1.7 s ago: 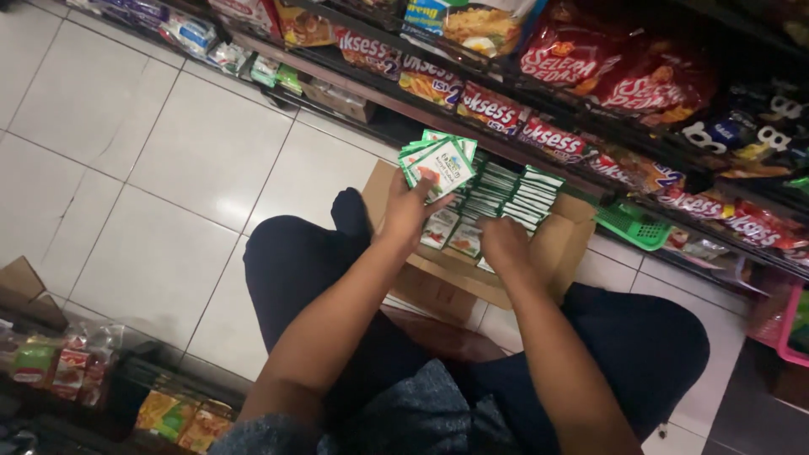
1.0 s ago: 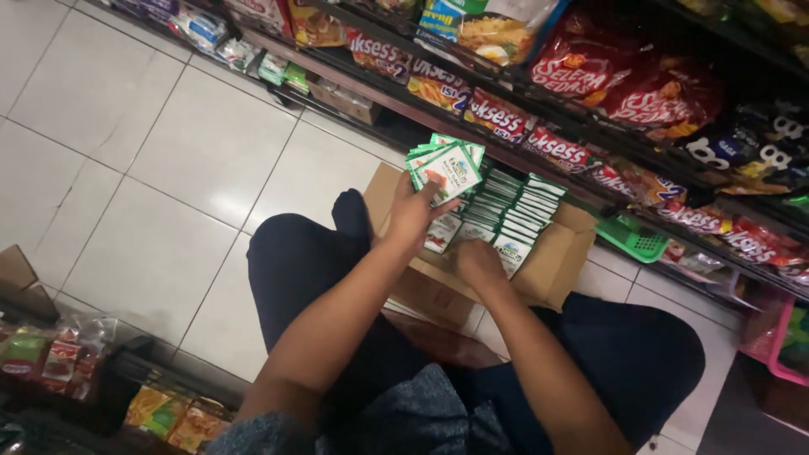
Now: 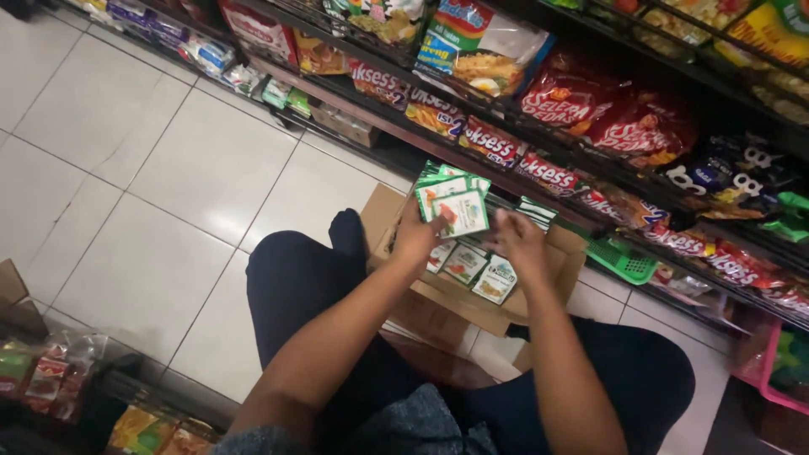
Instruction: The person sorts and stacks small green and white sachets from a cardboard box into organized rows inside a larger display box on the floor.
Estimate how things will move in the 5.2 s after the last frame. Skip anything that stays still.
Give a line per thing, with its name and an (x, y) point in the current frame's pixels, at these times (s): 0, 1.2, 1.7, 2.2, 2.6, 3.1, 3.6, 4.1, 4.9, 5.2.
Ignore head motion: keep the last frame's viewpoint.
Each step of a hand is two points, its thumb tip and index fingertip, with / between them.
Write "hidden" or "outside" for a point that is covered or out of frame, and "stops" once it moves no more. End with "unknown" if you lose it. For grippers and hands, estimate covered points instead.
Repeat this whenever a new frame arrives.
fanned stack of green and white sachets: (449, 196) (449, 177) (449, 179) (451, 179) (452, 179) (453, 179) (451, 178) (455, 182) (451, 177) (443, 172)
green and white sachet with orange picture: (461, 214) (464, 250) (474, 243) (474, 243) (473, 244) (475, 243) (472, 242) (474, 246) (465, 247) hidden
green and white sachet with orange picture: hidden hidden hidden hidden hidden hidden hidden hidden (481, 207) (482, 250)
left hand: (449, 213)/(438, 195) (441, 187)/(436, 174) (441, 188)/(436, 174) (443, 187)/(437, 173) (444, 187)/(438, 172) (445, 187)/(438, 173) (443, 187)/(438, 172) (447, 190)/(440, 173) (446, 189)/(440, 180) (431, 176)/(429, 172)
right hand: (497, 221)/(490, 223) (466, 256)/(459, 249) (462, 263)/(458, 262) (458, 263)/(450, 259) (453, 266)/(449, 261) (452, 260)/(452, 256) (454, 262)/(456, 264) (453, 271)/(450, 262) (492, 217)/(501, 215) (495, 246)/(494, 237)

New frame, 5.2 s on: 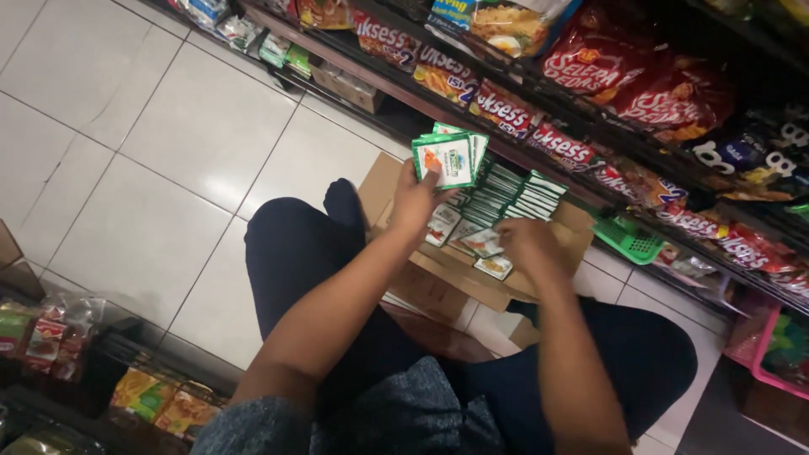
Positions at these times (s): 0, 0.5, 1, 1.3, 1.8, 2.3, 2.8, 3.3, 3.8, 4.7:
green and white sachet with orange picture: (484, 241) (464, 238) (472, 230) (470, 229) (463, 237) (463, 237) hidden hidden hidden hidden
green and white sachet with orange picture: hidden hidden hidden hidden (458, 178) (490, 197) (463, 238) (465, 231) (471, 228) hidden
left hand: (434, 162)/(433, 157) (438, 165)/(435, 157) (442, 168)/(438, 156) (443, 170)/(440, 158) (449, 175)/(438, 156) (443, 162)/(440, 155) (440, 161)/(434, 153) (443, 162)/(435, 151) stops
right hand: (498, 237)/(498, 227) (475, 234)/(473, 227) (449, 254)/(446, 247) (446, 251)/(444, 247) (468, 227)/(468, 223) (504, 204)/(513, 205) (477, 239)/(468, 234) (457, 244)/(458, 238) (448, 248)/(444, 244) (452, 251)/(451, 244)

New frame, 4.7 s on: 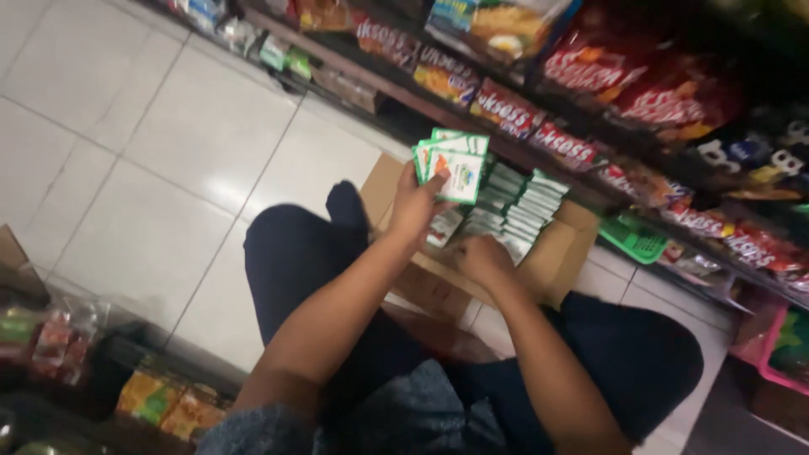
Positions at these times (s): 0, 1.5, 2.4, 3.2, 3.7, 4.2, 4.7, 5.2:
fanned stack of green and white sachets: (451, 168) (465, 163) (497, 170) (477, 165) (481, 167) (482, 183) (483, 187) (482, 174)
left hand: (445, 172)/(438, 159) (459, 167)/(451, 157) (493, 175)/(487, 163) (472, 167)/(461, 155) (473, 170)/(464, 154) (477, 182)/(472, 172) (476, 188)/(470, 179) (477, 178)/(468, 167)
right hand: (453, 257)/(452, 250) (482, 232)/(503, 208) (500, 226)/(507, 212) (493, 226)/(502, 209) stops

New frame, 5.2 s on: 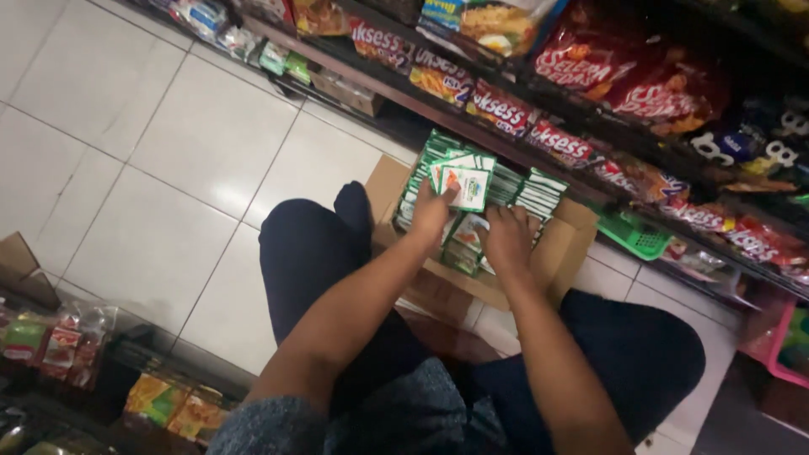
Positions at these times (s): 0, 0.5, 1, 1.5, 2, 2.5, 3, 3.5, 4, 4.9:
fanned stack of green and white sachets: (463, 182) (464, 186) (459, 175) (461, 174) (461, 173) (461, 174) (464, 174) (465, 175) (467, 175) (442, 160)
left hand: (457, 187)/(449, 176) (457, 186)/(451, 175) (452, 179)/(447, 169) (454, 176)/(448, 166) (454, 176)/(448, 166) (454, 177)/(448, 165) (455, 177)/(449, 165) (456, 177)/(450, 166) (459, 177)/(453, 167) (436, 163)/(424, 158)
right hand: (476, 231)/(487, 216) (475, 234)/(486, 219) (459, 265)/(462, 246) (458, 271)/(456, 247) (462, 271)/(458, 249) (481, 239)/(475, 220) (474, 251)/(478, 230) (478, 234)/(478, 221) (486, 228)/(496, 206) (481, 243)/(477, 237)

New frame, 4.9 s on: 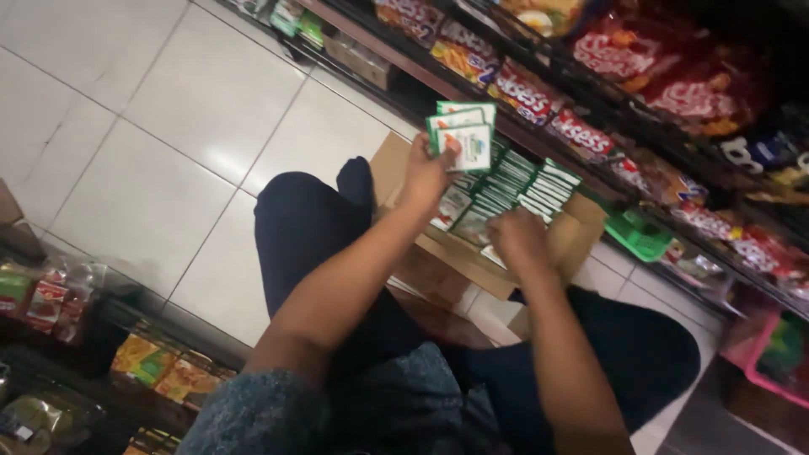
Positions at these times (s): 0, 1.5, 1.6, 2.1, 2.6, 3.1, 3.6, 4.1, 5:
fanned stack of green and white sachets: (461, 139) (453, 129) (455, 133) (457, 138) (462, 141) (474, 154) (471, 141) (485, 147) (457, 229)
green and white sachet with orange picture: hidden hidden hidden hidden hidden (498, 173) (498, 203) (470, 220) (470, 216)
left hand: (455, 141)/(443, 135) (451, 140)/(443, 136) (454, 141)/(446, 139) (457, 146)/(447, 139) (460, 147)/(450, 140) (489, 177)/(480, 156) (455, 137)/(453, 138) (468, 156)/(456, 144) (450, 232)/(452, 214)
right hand: (491, 230)/(488, 223) (501, 214)/(502, 206) (487, 225)/(484, 219) (474, 232)/(473, 234) (475, 229)/(478, 228) (521, 181)/(524, 177) (507, 203)/(515, 195) (472, 232)/(471, 230) (485, 222)/(481, 203)

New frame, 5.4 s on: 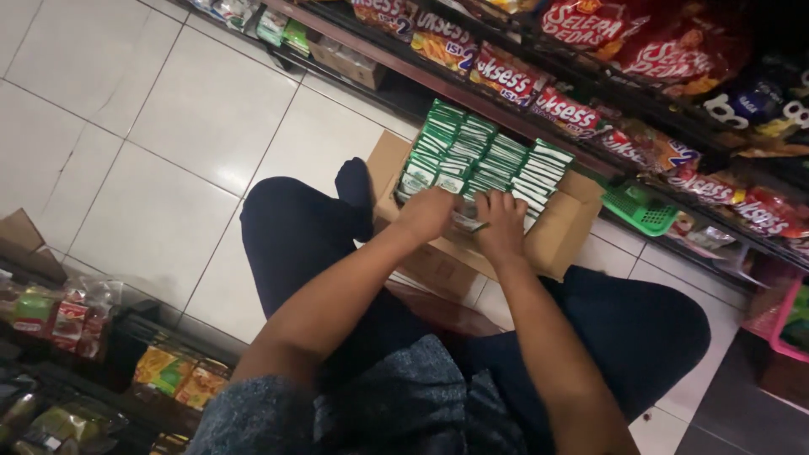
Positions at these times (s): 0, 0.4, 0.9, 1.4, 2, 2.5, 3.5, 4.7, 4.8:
green and white sachet with yellow picture: hidden hidden hidden hidden hidden (578, 298) (793, 318) (495, 240) (496, 240)
left hand: (450, 216)/(458, 212) (451, 226)/(452, 227) (450, 220)/(449, 222) (474, 259)/(461, 248) (480, 256)/(482, 238) (680, 350)/(678, 338) (605, 336)/(621, 326) (457, 267)/(459, 263) (457, 266)/(460, 263)
right hand: (482, 211)/(477, 197) (469, 217)/(482, 195) (565, 182)/(583, 175) (743, 358)/(737, 353) (583, 347)/(582, 347) (584, 303)/(584, 304) (767, 350)/(794, 366) (499, 257)/(498, 254) (499, 256)/(498, 253)

